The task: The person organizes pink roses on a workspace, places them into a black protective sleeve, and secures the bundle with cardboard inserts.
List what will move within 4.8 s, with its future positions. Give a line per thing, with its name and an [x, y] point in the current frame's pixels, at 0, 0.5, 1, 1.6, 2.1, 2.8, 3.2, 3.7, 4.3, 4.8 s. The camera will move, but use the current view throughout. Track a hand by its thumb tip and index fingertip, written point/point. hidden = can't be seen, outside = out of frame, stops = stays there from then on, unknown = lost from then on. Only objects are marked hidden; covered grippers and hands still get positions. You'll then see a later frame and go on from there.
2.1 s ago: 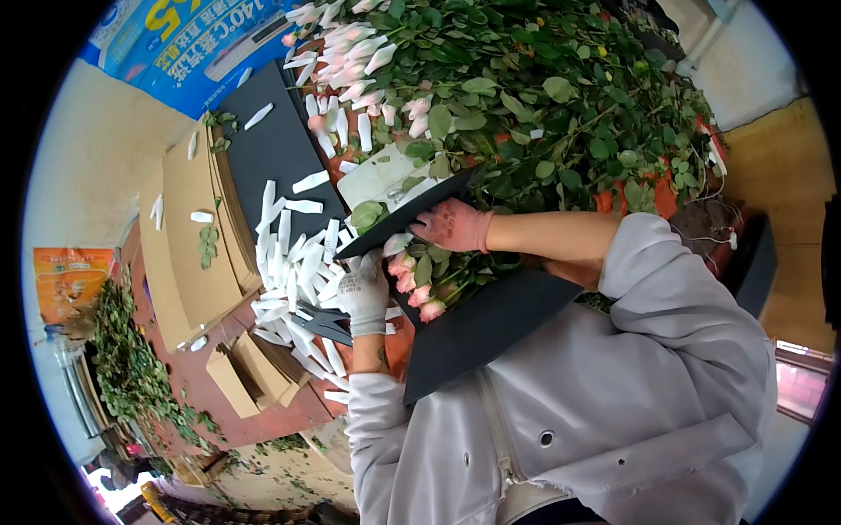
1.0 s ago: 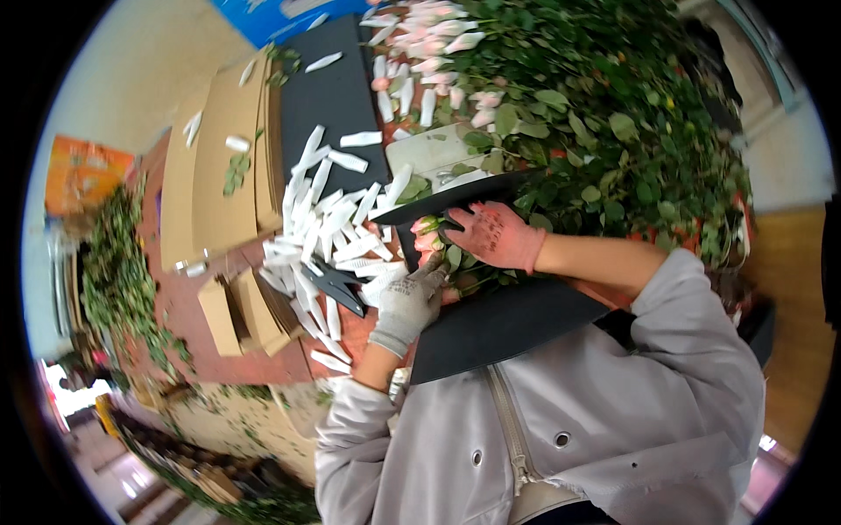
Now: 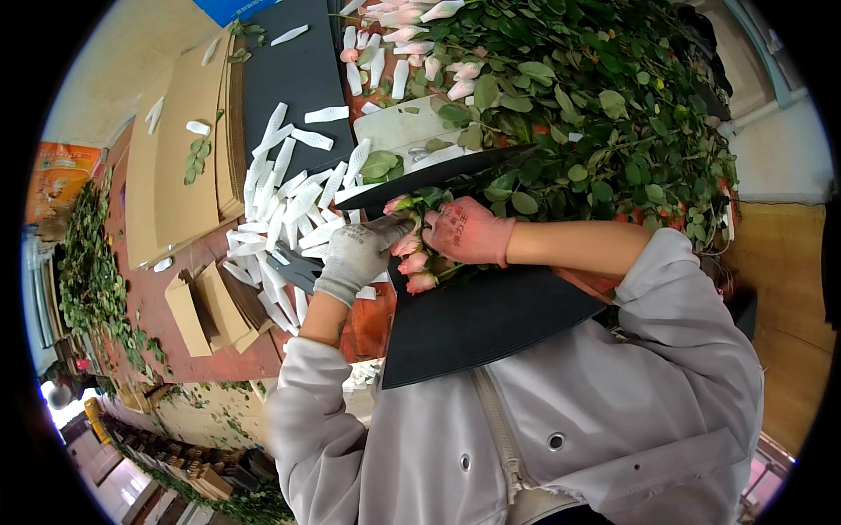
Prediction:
bunch of pink roses: [431, 249] [433, 250] [433, 248] [432, 242] [428, 241] [443, 237] stops
black corrugated sheet: [296, 89] [296, 89] [296, 89] [296, 89] [296, 89] [296, 89] [296, 89] [296, 89] [247, 99] [257, 102]
left hand: [388, 245]/[408, 224] [381, 242]/[406, 223] [414, 244]/[408, 225] [419, 257]/[407, 223] [423, 264]/[407, 225] [284, 119]/[267, 103] [351, 213]/[355, 197] [366, 127]/[333, 102] [197, 97]/[198, 73] [327, 286]/[323, 268]
right hand: [448, 244]/[445, 235] [449, 253]/[441, 234] [446, 269]/[442, 249] [454, 268]/[455, 251] [454, 281]/[452, 264] [475, 261]/[462, 249] [479, 268]/[463, 254] [473, 269]/[460, 254] [314, 44]/[305, 62] [273, 127]/[289, 141]

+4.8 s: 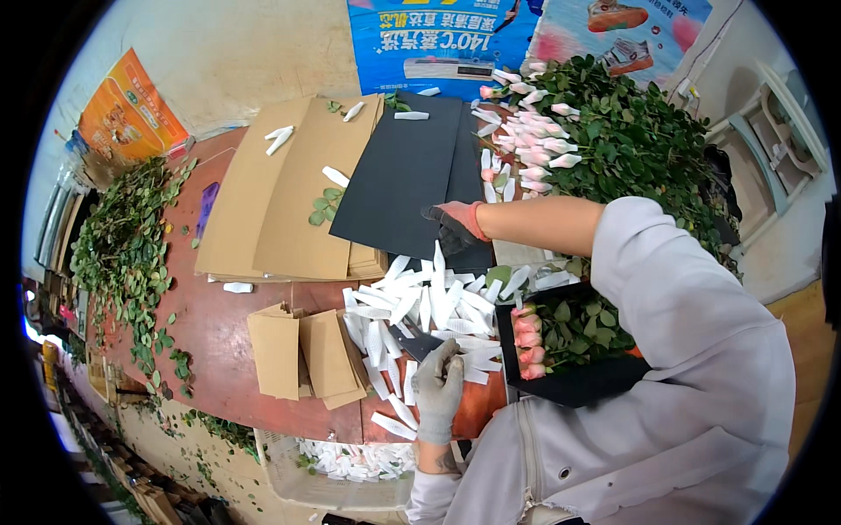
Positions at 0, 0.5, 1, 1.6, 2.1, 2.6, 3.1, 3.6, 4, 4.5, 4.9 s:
black corrugated sheet: [401, 181] [495, 134] [550, 241] [565, 257] [551, 282] [555, 283] [546, 285] [546, 285] [552, 283] [551, 274] [551, 274]
small cardboard insert: hidden hidden hidden hidden [298, 354] [257, 341] [545, 355] [532, 341] [549, 336] [541, 337] [546, 343]
left hand: [457, 360]/[452, 346] [394, 254]/[438, 229] [525, 347]/[505, 372] [558, 368]/[545, 366] [367, 297]/[336, 277] [280, 360]/[229, 350] [535, 370]/[540, 352] [506, 365]/[489, 343] [512, 365]/[493, 341] [508, 362]/[495, 352] [528, 370]/[537, 328]
right hand: [421, 210]/[427, 228] [564, 118]/[564, 95] [626, 333]/[631, 317] [546, 373]/[526, 362] [554, 367]/[534, 359] [555, 369]/[534, 358] [542, 364]/[523, 333] [544, 343]/[534, 321] [557, 329]/[551, 314] [552, 331]/[558, 332] [593, 323]/[581, 316]

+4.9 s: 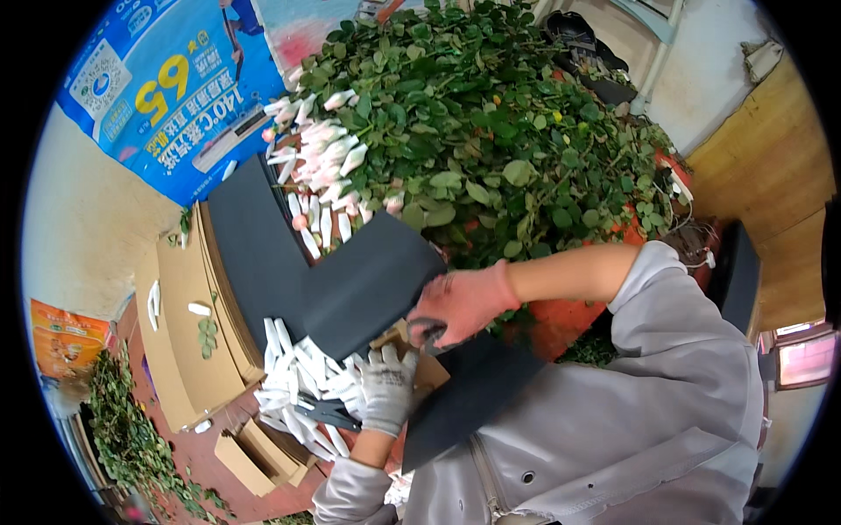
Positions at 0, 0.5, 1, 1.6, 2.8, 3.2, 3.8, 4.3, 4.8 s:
small cardboard insert: [418, 365] [418, 369] [419, 365] [419, 363] [412, 361] [411, 358] [397, 356] stops
bunch of pink roses: [361, 151] [368, 142] [395, 54] [374, 141] outside [638, 109] [444, 343] [431, 354] [427, 355]
left hand: [425, 389]/[410, 349] [431, 397]/[416, 353] [432, 392]/[416, 351] [433, 393]/[417, 354] [421, 393]/[404, 351] [416, 384]/[405, 353] [360, 399]/[355, 384] [406, 380]/[394, 365] [409, 383]/[401, 375]
right hand: [437, 340]/[425, 334] [376, 139]/[358, 121] [380, 63]/[380, 45] [372, 139]/[369, 133] unknown

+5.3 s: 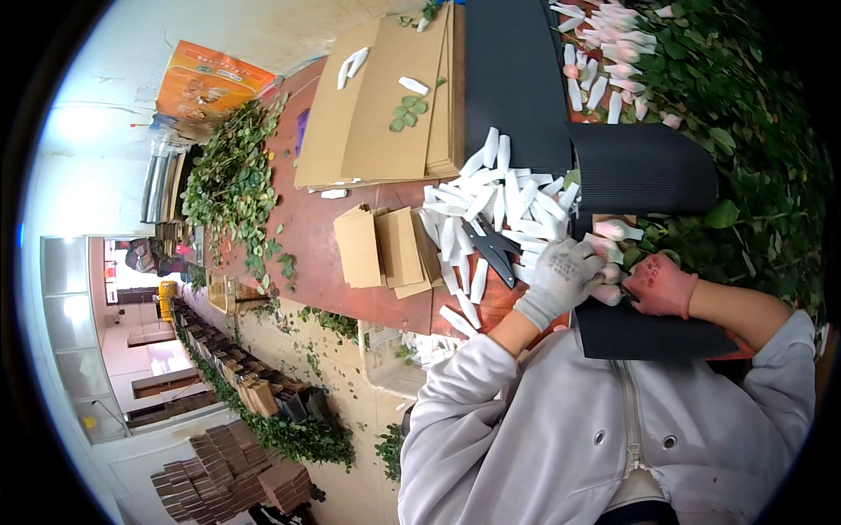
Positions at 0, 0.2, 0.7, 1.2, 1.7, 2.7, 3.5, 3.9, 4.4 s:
bunch of pink roses: [641, 260] [640, 266] [631, 265] [629, 260] [633, 263] [630, 267] [637, 263] [636, 267] [625, 268]
white mesh bud sleeve: [605, 294] [603, 290] [589, 294] [590, 260] hidden hidden hidden hidden hidden
white mesh bud sleeve: [607, 272] [601, 270] [595, 272] [603, 267] [596, 271] [589, 273] hidden hidden hidden
white mesh bud sleeve: [615, 230] [611, 228] [607, 229] [610, 222] [610, 228] [608, 224] [611, 221] [612, 220] [603, 217]
left hand: [600, 275]/[596, 267] [590, 298]/[582, 284] [569, 300]/[567, 292] [571, 294]/[578, 285] [591, 305]/[604, 296] [551, 275]/[556, 270] [592, 295]/[606, 280] [592, 271]/[596, 252] [561, 259]/[564, 252]
right hand: [634, 303]/[638, 287] [637, 299]/[637, 285] [627, 303]/[631, 287] [632, 300]/[630, 287] [633, 291]/[622, 265] [633, 279]/[620, 262] [634, 269]/[621, 240] [638, 263]/[620, 242] [628, 259]/[612, 241]

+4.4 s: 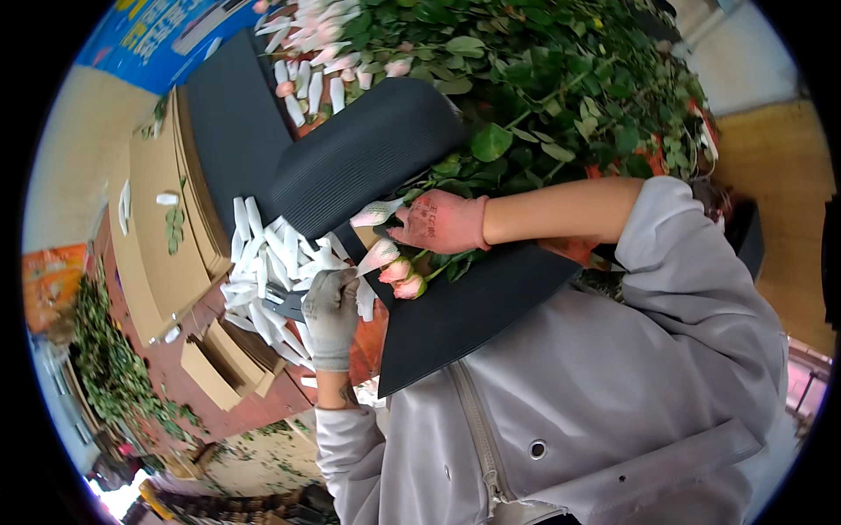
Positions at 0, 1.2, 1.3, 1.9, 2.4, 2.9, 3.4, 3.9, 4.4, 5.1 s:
white mesh bud sleeve: [374, 213] [377, 231] [371, 233] [372, 232] [290, 276] hidden hidden hidden hidden hidden
left hand: [353, 282]/[351, 274] [364, 267]/[361, 246] [354, 249]/[351, 233] [348, 248]/[344, 243] [304, 305]/[298, 293] [383, 256]/[384, 266] [384, 260]/[384, 268] [384, 265]/[387, 270] [406, 295]/[406, 275] [409, 300]/[414, 274]
right hand: [423, 234]/[398, 227] [423, 222]/[401, 212] [420, 226]/[401, 213] [419, 216]/[397, 204] [417, 218]/[396, 210] [418, 213]/[400, 204] [422, 213]/[399, 204] [417, 216]/[397, 207] [415, 221]/[391, 209] [434, 235]/[407, 225]

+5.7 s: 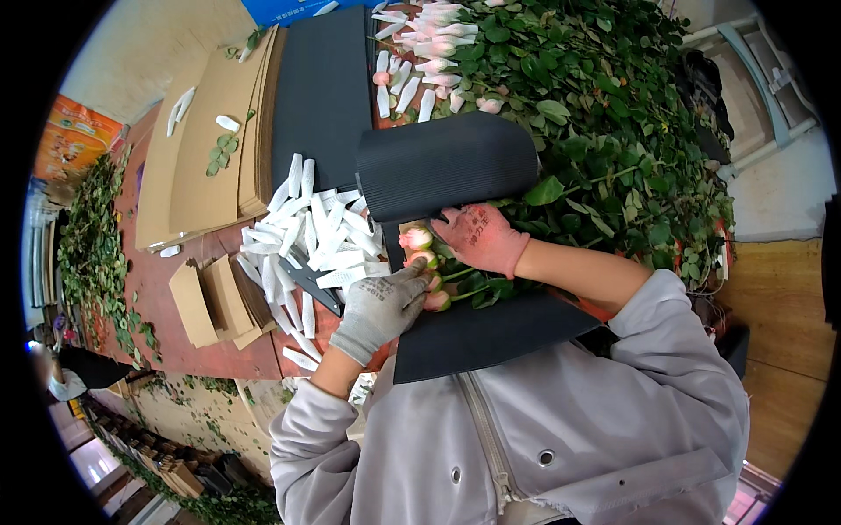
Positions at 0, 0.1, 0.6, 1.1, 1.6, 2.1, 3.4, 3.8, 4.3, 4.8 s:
bunch of pink roses: [457, 269] [458, 268] [469, 267] [462, 262] [465, 266] [472, 261] [465, 264] [478, 256] [470, 244] [483, 247]
single long-stemmed rose: hidden hidden outside outside outside [522, 6] outside [791, 116] [808, 172] hidden
left hand: [422, 297]/[428, 278] [423, 295]/[428, 277] [427, 276]/[428, 252] [416, 283]/[418, 262] [419, 281]/[423, 257] [424, 277]/[430, 253] [419, 271]/[419, 251] [442, 274]/[424, 245] [439, 286]/[430, 225] [437, 276]/[428, 222]
right hand: [452, 245]/[443, 226] [451, 245]/[440, 230] [461, 122]/[453, 108] [477, 41]/[482, 39] [499, 5]/[495, 4] [488, 29]/[489, 17] outside unknown

